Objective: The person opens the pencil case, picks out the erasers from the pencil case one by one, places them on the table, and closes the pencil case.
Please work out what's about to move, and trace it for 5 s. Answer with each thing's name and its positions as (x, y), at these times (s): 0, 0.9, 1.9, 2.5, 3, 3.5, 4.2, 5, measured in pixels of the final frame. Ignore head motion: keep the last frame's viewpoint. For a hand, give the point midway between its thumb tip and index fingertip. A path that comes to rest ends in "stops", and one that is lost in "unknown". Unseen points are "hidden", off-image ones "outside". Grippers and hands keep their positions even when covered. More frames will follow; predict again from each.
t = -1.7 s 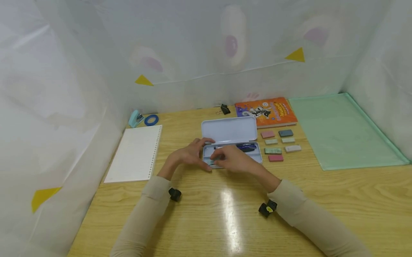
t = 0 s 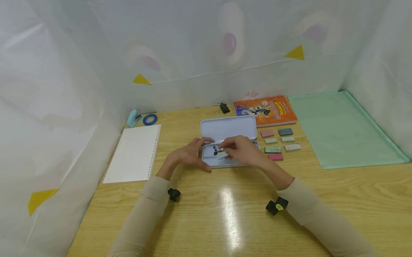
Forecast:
light blue eraser: (223, 155) (283, 146) (294, 155) stops
pale blue hinged pencil case: (230, 141) (230, 141) (230, 141) (230, 141) (230, 141) (231, 143) (231, 154) (231, 155)
right hand: (224, 150) (288, 144) (302, 152) (296, 136) (267, 119) (254, 113) (232, 152) (227, 156)

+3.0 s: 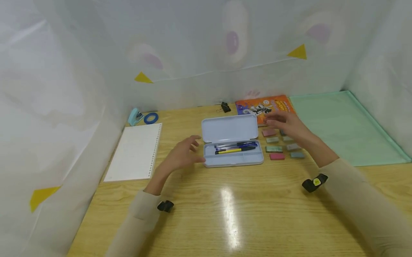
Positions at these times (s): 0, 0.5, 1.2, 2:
pale blue hinged pencil case: (232, 141) (232, 142) (232, 153) (232, 154)
right hand: (268, 118) (256, 112) (233, 151) (228, 155)

